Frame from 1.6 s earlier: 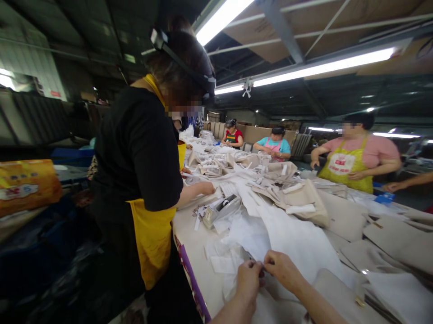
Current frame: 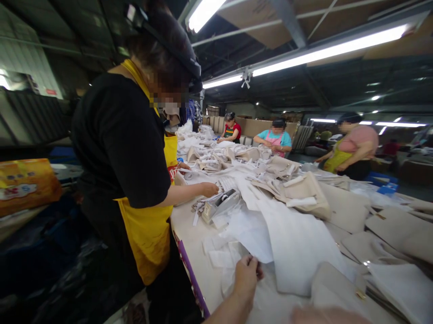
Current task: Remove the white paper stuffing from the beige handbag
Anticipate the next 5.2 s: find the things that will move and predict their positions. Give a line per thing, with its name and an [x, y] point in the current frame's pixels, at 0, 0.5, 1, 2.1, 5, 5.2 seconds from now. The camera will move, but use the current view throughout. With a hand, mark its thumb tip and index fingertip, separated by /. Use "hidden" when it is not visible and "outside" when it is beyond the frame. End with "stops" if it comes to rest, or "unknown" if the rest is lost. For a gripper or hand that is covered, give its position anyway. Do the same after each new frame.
thin white paper sheet: [249, 236] [250, 236] [252, 236] [273, 250] outside outside
left hand: [258, 256]/[259, 262] [259, 256]/[259, 263] [259, 258]/[260, 263] [254, 258]/[258, 261] outside outside

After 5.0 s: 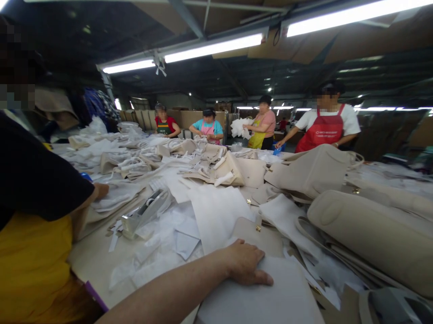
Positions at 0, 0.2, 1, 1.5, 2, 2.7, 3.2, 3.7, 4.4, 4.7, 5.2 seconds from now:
thin white paper sheet: [260, 295] [258, 297] [247, 287] [247, 286] [245, 285] [245, 288] [245, 287] [251, 287] [256, 276] [255, 268] [254, 288]
left hand: [276, 286]/[267, 261] [277, 290]/[267, 261] [259, 274]/[255, 255] [260, 278]/[245, 252] [261, 278]/[246, 252] [261, 279]/[250, 257] [260, 281]/[249, 260] [261, 276]/[248, 255] [249, 283]/[248, 255] [249, 285]/[248, 255] [253, 285]/[249, 257]

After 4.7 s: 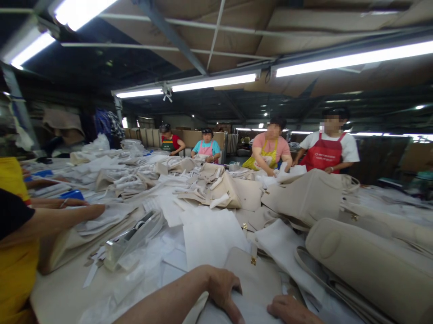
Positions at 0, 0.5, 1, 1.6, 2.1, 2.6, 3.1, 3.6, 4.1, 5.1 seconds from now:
thin white paper sheet: [249, 314] outside outside outside outside outside outside outside outside outside
left hand: outside/[242, 295] outside/[243, 298] outside/[243, 297] outside outside outside outside outside stops
right hand: [275, 311]/[270, 320] [272, 313]/[277, 308] [272, 319]/outside outside outside [255, 313]/[250, 295] outside outside outside outside

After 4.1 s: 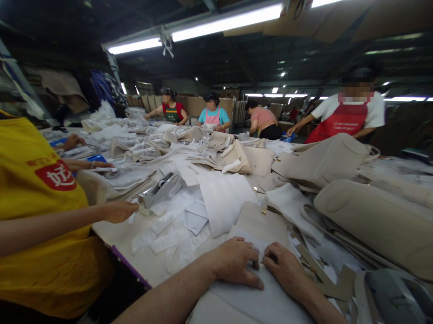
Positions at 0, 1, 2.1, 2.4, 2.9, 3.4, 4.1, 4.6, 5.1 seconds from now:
beige handbag with gold clasp: [258, 252] [258, 252] [258, 252] [258, 252] [258, 252] [260, 245] [259, 268] [260, 274] [256, 275]
thin white paper sheet: [256, 288] [255, 289] [255, 290] [256, 291] [255, 290] [264, 265] [255, 298] [254, 310] [249, 318]
left hand: [267, 293]/[259, 273] [266, 295]/[259, 272] [266, 295]/[261, 270] [267, 295]/[263, 270] [267, 296]/[270, 266] [266, 297]/[267, 268] [263, 296]/[269, 272] [259, 300]/[261, 276] [248, 303]/[240, 280]
right hand: [267, 258]/[265, 262] [273, 266]/[263, 270] [273, 268]/[268, 274] [273, 265]/[262, 269] [274, 263]/[263, 266] [265, 212]/[266, 213] [264, 243]/[265, 249] [269, 259]/[266, 261] [267, 266]/[267, 274]

